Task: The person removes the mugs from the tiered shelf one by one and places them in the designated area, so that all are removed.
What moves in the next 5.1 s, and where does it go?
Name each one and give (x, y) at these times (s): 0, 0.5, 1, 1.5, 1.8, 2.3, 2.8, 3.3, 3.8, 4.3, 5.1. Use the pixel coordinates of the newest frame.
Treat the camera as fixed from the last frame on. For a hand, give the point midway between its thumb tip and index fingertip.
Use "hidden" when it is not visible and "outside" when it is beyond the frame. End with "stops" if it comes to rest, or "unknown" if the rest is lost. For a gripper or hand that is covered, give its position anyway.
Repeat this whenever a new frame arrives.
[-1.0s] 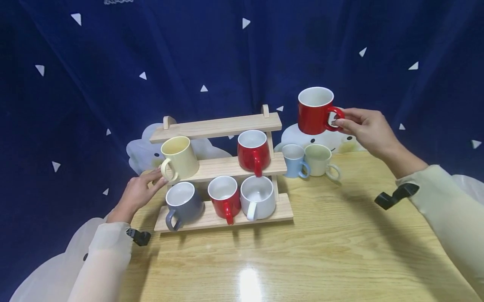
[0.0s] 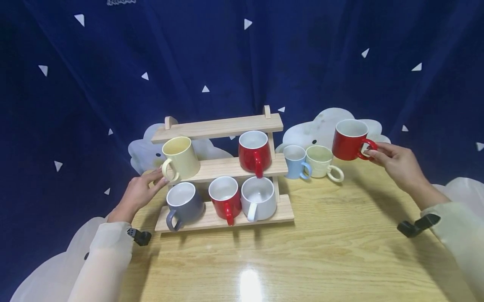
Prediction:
straight-sided red mug: (349, 140) (355, 150) (354, 156) (350, 158) (348, 160) stops
right hand: (370, 149) (375, 158) (373, 164) (370, 165) (368, 166) (364, 167) (363, 169) (366, 163) (355, 160) (334, 162) (295, 167)

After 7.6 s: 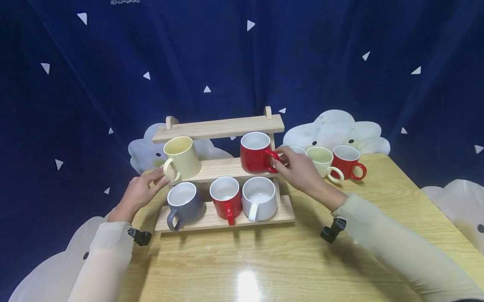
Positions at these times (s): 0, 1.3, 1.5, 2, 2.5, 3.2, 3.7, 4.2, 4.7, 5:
wide tapered red mug: (256, 153) (270, 153) (277, 152) (301, 148) (330, 145) (369, 143) (382, 147) (382, 153) (377, 158) (376, 159)
right hand: (276, 158) (294, 157) (301, 156) (327, 152) (358, 150) (392, 151) (402, 155) (403, 161) (398, 165) (395, 166)

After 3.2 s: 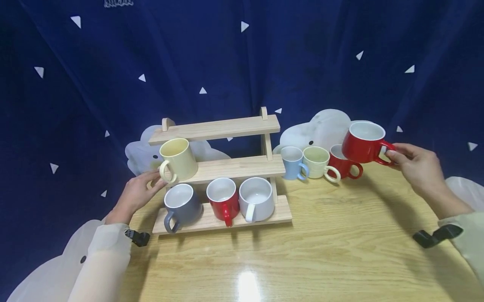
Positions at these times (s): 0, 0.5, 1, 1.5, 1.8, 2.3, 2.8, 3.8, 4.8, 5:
wide tapered red mug: (364, 142) (377, 146) (377, 151) (373, 156) (371, 158) (368, 160) stops
right hand: (387, 150) (397, 153) (399, 159) (393, 163) (391, 165) (388, 167) (386, 169) (385, 169) (383, 159) (371, 160)

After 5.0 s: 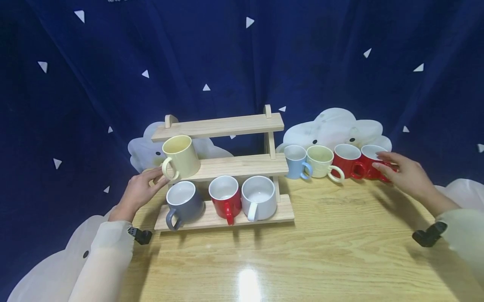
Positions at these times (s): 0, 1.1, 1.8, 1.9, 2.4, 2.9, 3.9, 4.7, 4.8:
right hand: (377, 160) (298, 168) (257, 173) (252, 173) (226, 173) (199, 172) (165, 171) (172, 170) (174, 169)

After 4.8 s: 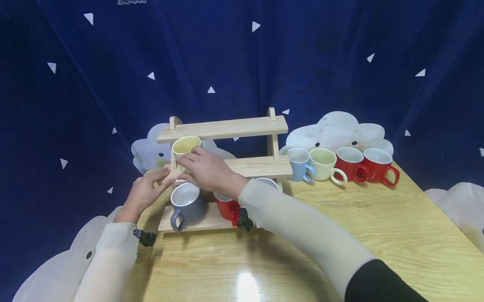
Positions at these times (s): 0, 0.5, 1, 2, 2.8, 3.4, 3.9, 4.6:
tall pale yellow mug: (187, 153) (191, 154) (194, 155) (197, 156) (208, 150) (225, 147) (253, 142) (283, 146)
right hand: (180, 170) (193, 165) (205, 159) (212, 161) (228, 151) (247, 147) (275, 142) (306, 148)

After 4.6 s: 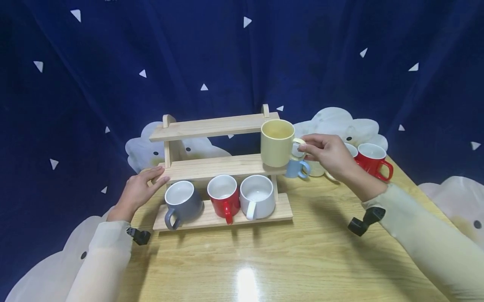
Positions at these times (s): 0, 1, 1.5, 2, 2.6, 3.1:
tall pale yellow mug: (277, 143) (309, 158) (310, 169) (308, 177) (305, 182) (302, 186)
right hand: (299, 145) (333, 162) (333, 173) (330, 181) (326, 186) (322, 189)

